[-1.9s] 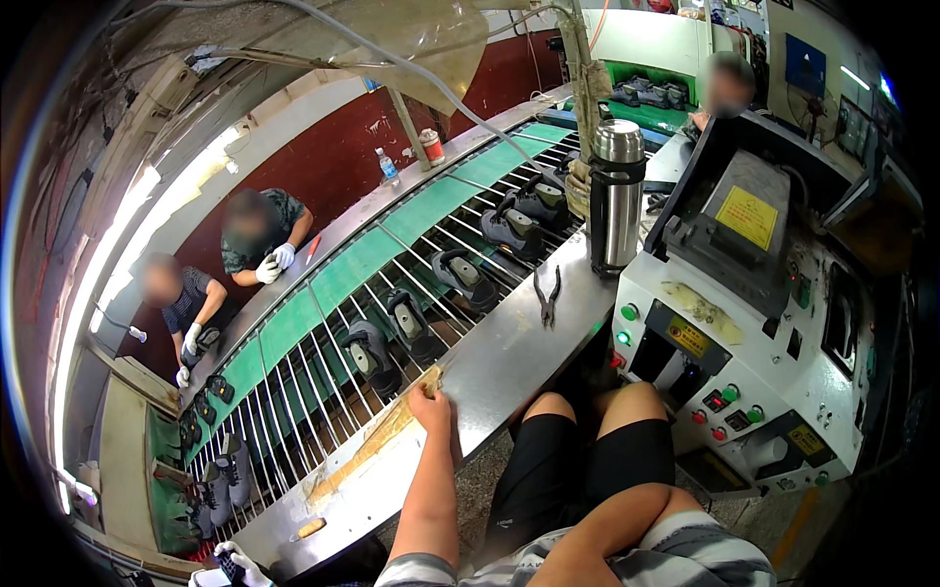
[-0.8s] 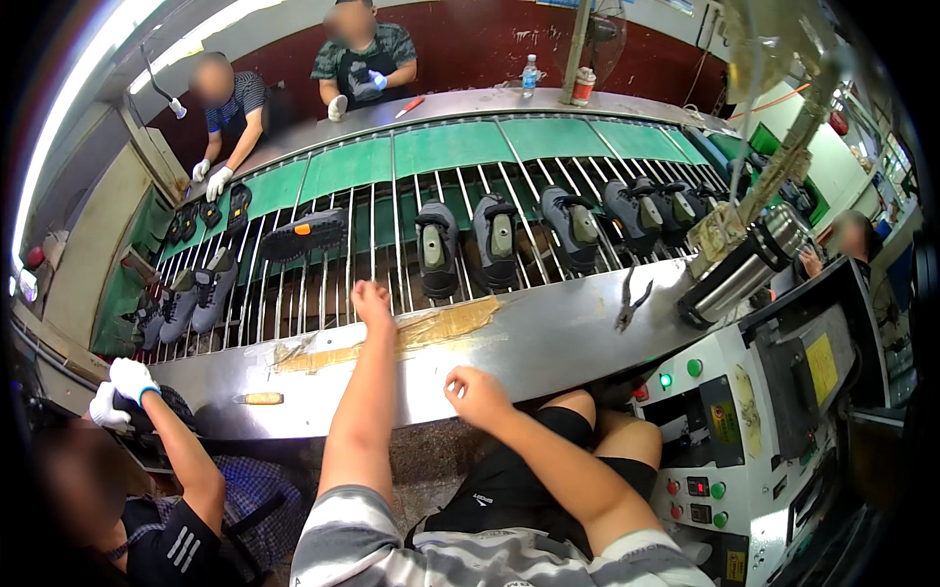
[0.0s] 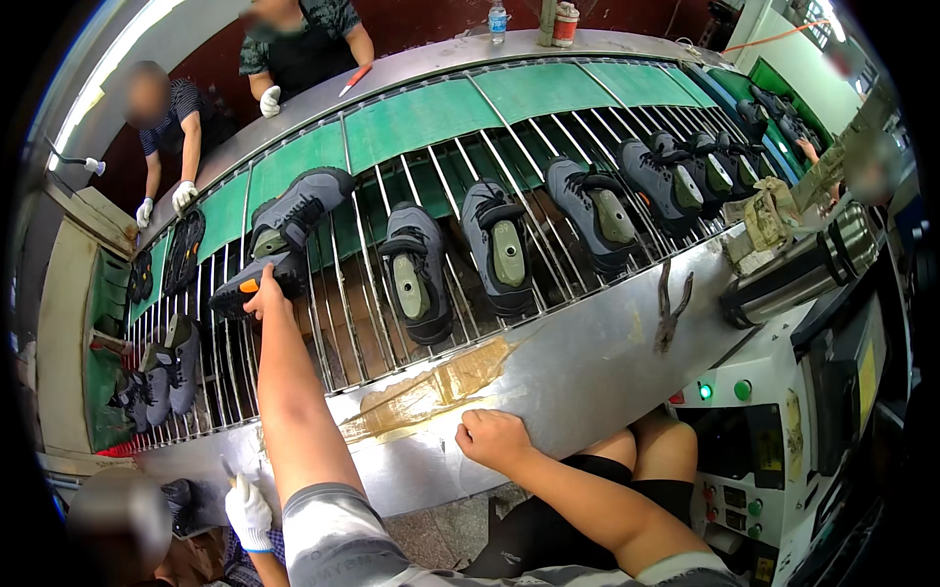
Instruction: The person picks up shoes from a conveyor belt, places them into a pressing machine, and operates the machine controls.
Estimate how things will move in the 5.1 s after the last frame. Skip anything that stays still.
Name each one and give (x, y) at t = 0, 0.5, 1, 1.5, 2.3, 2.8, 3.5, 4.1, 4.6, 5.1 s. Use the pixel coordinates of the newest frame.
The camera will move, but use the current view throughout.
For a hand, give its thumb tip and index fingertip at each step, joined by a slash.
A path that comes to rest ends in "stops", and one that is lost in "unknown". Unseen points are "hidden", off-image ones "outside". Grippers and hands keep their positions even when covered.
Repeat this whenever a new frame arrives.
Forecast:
grey hiking shoe with black sole: (258, 283) (326, 432) (751, 538) (844, 531) (855, 484) (861, 492) (861, 492) hidden hidden hidden
grey hiking shoe with black sole: hidden hidden (853, 354) (853, 354) (853, 354) (853, 354) (853, 354) (855, 342) (873, 344) (831, 400)
left hand: (273, 267)/(248, 308) (285, 448)/(305, 416) (679, 554)/(704, 517) (655, 444)/(655, 442) (675, 442)/(674, 450) (734, 541)/(731, 536) (736, 504)/(731, 504) (499, 430)/(498, 441) (535, 444)/(527, 446) (577, 454)/(571, 434)
right hand: (464, 425)/(473, 427) (460, 422)/(464, 411) (733, 525)/(710, 498) unknown

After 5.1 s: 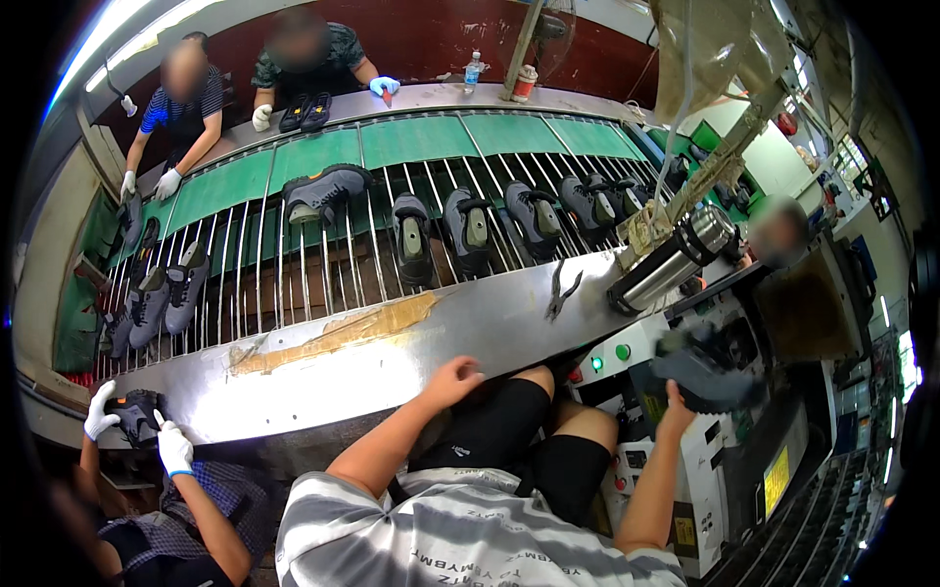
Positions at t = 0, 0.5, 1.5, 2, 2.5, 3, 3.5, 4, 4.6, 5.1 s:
grey hiking shoe with black sole: (705, 373) (388, 304) (377, 246) stops
grey hiking shoe with black sole: (325, 192) (325, 192) (326, 191) (344, 177) (445, 302) (637, 401) (752, 358) (734, 349) (744, 346) (737, 350)
left hand: (479, 378)/(476, 366) (362, 341)/(369, 324) (331, 219)/(317, 221) (322, 161)/(320, 167) (388, 225)/(403, 226) (589, 353)/(579, 375) (484, 343)/(476, 351) (488, 344)/(480, 351) (485, 338)/(475, 344) (527, 340)/(523, 345)
right hand: (670, 382)/(685, 380) (488, 371)/(486, 357) (428, 339)/(434, 340) (425, 339)/(431, 340) (446, 344)/(426, 301) (632, 426)/(637, 392) (758, 349)/(777, 368) (739, 335)/(761, 354) (721, 346)/(743, 352) (729, 421)/(744, 416)

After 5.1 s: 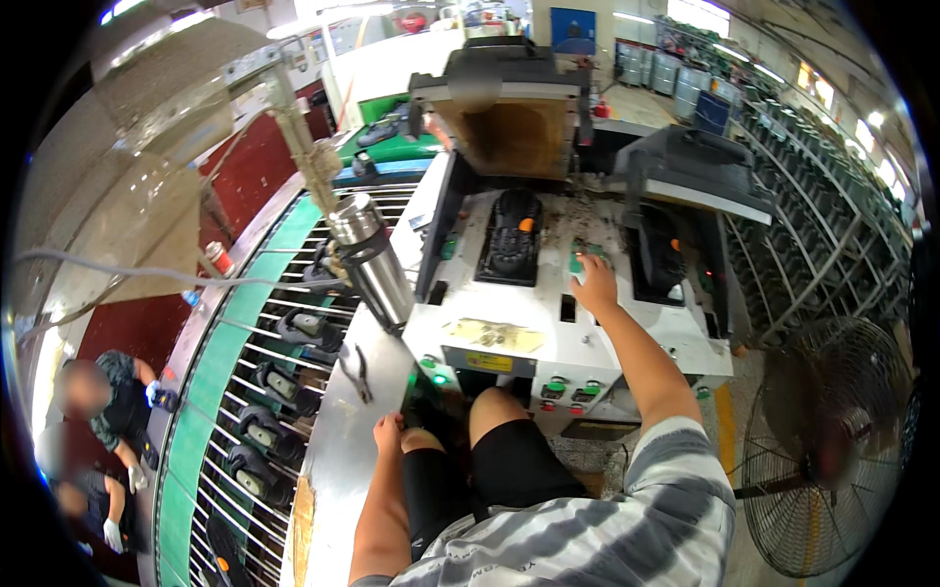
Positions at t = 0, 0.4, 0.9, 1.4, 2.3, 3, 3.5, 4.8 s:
grey hiking shoe with black sole: (661, 249) (659, 241) (665, 233) (692, 288) (252, 527) (253, 496) stops
grey hiking shoe with black sole: (226, 552) (226, 552) (226, 552) (226, 552) (226, 552) (227, 552) (223, 544) (656, 358)
left hand: (390, 415)/(396, 418) (418, 379)/(424, 372) (352, 511)/(354, 511) (364, 493)/(368, 491) (257, 544)/(257, 535) (241, 543)/(216, 547) (245, 563)/(213, 554) (463, 452)/(465, 455)
right hand: (573, 278)/(580, 258) (657, 264)/(685, 244) (657, 250)/(679, 242) (667, 297)/(693, 292) (413, 522)/(408, 511) (351, 511)/(351, 508) (351, 514)/(355, 511) (655, 370)/(642, 359)

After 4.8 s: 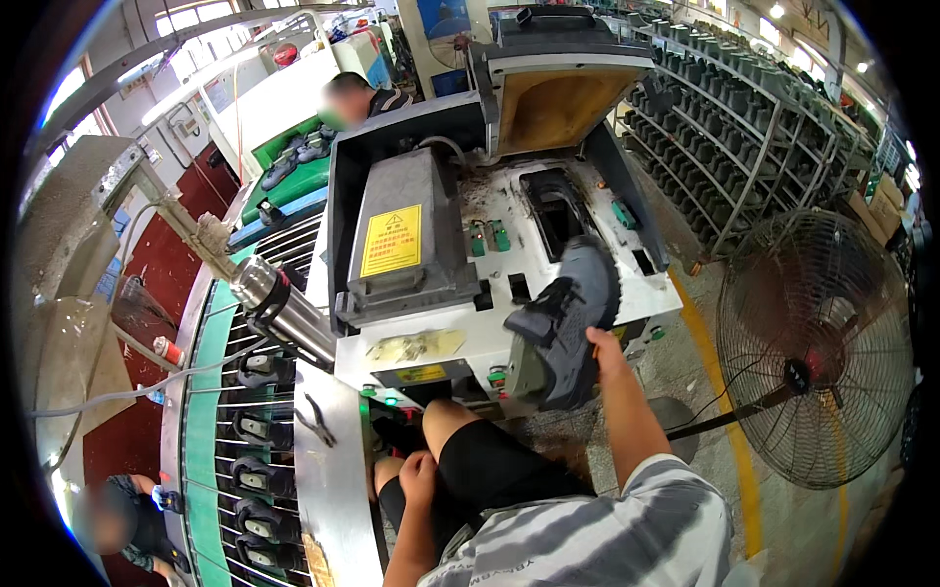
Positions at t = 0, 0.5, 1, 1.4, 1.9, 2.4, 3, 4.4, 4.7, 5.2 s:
grey hiking shoe with black sole: hidden hidden hidden hidden hidden hidden (406, 239) (406, 239) (419, 234) (408, 218)
grey hiking shoe with black sole: (570, 323) (573, 184) (562, 198) stops
left hand: (429, 455)/(432, 458) (445, 475)/(445, 475) (450, 467)/(451, 468) (537, 400)/(536, 395) (495, 445)/(497, 411) outside outside (340, 468)/(344, 475) stops
right hand: (582, 332)/(570, 322) (563, 181)/(596, 150) (554, 204)/(574, 190) (675, 327)/(666, 337) (561, 422)/(563, 427) (532, 442)/(535, 441) (539, 440)/(543, 441) (431, 326)/(428, 305) (403, 219)/(431, 182) (397, 227)/(428, 193)

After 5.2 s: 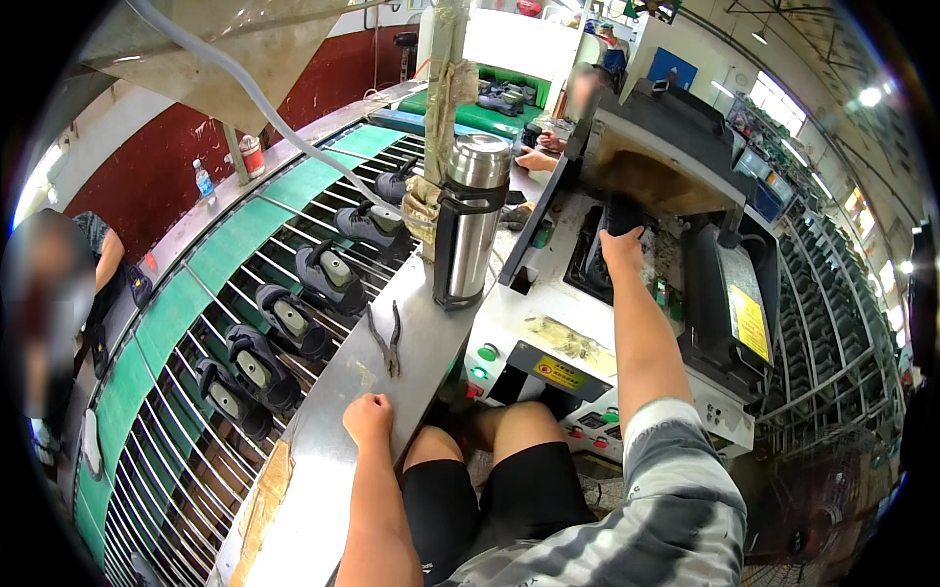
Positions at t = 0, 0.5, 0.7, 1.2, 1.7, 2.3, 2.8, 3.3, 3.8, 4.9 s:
grey hiking shoe with black sole: (617, 232) (645, 272) (622, 298) (283, 443) (207, 455) (207, 430) stops
grey hiking shoe with black sole: (725, 317) (725, 317) (725, 317) (725, 317) (725, 317) (725, 317) (725, 317) (725, 317) (719, 306) (361, 442)
left hand: (376, 396)/(374, 406) (378, 395)/(376, 404) (381, 406)/(376, 410) (269, 520)/(267, 465) (211, 461)/(183, 443) (215, 436)/(192, 431) (350, 435)/(351, 430) (378, 410)/(376, 410) (378, 410)/(376, 410) (331, 511)/(334, 464)
right hand: (604, 231)/(644, 227) (612, 291)/(664, 302) (598, 318)/(640, 313) (456, 469)/(433, 421) (512, 426)/(537, 397) (514, 419)/(531, 403) (507, 418)/(519, 407) (711, 333)/(716, 319) (712, 309)/(734, 309) (507, 476)/(484, 439)

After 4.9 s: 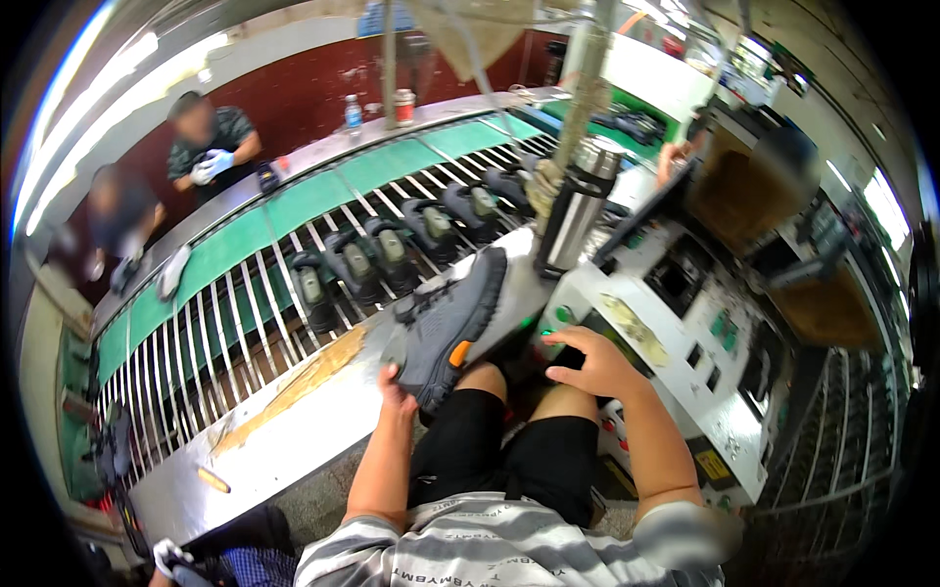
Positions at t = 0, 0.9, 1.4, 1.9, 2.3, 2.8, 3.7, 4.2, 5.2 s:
grey hiking shoe with black sole: (448, 327) (264, 322) (264, 322) (272, 318) stops
left hand: (395, 368)/(415, 339) (267, 342)/(244, 328) (272, 349)/(247, 349) (330, 365)/(318, 355) (331, 368)/(324, 362) (332, 368)/(325, 363) (339, 369)/(329, 364) (347, 365)/(335, 359) (311, 397)/(308, 392)
right hand: (554, 375)/(549, 340) (601, 312)/(607, 297) (586, 314)/(596, 297) (583, 318)/(592, 302) (576, 336)/(579, 322) (569, 390)/(563, 377) (573, 396)/(563, 378) (558, 386)/(549, 375) (394, 354)/(391, 343)

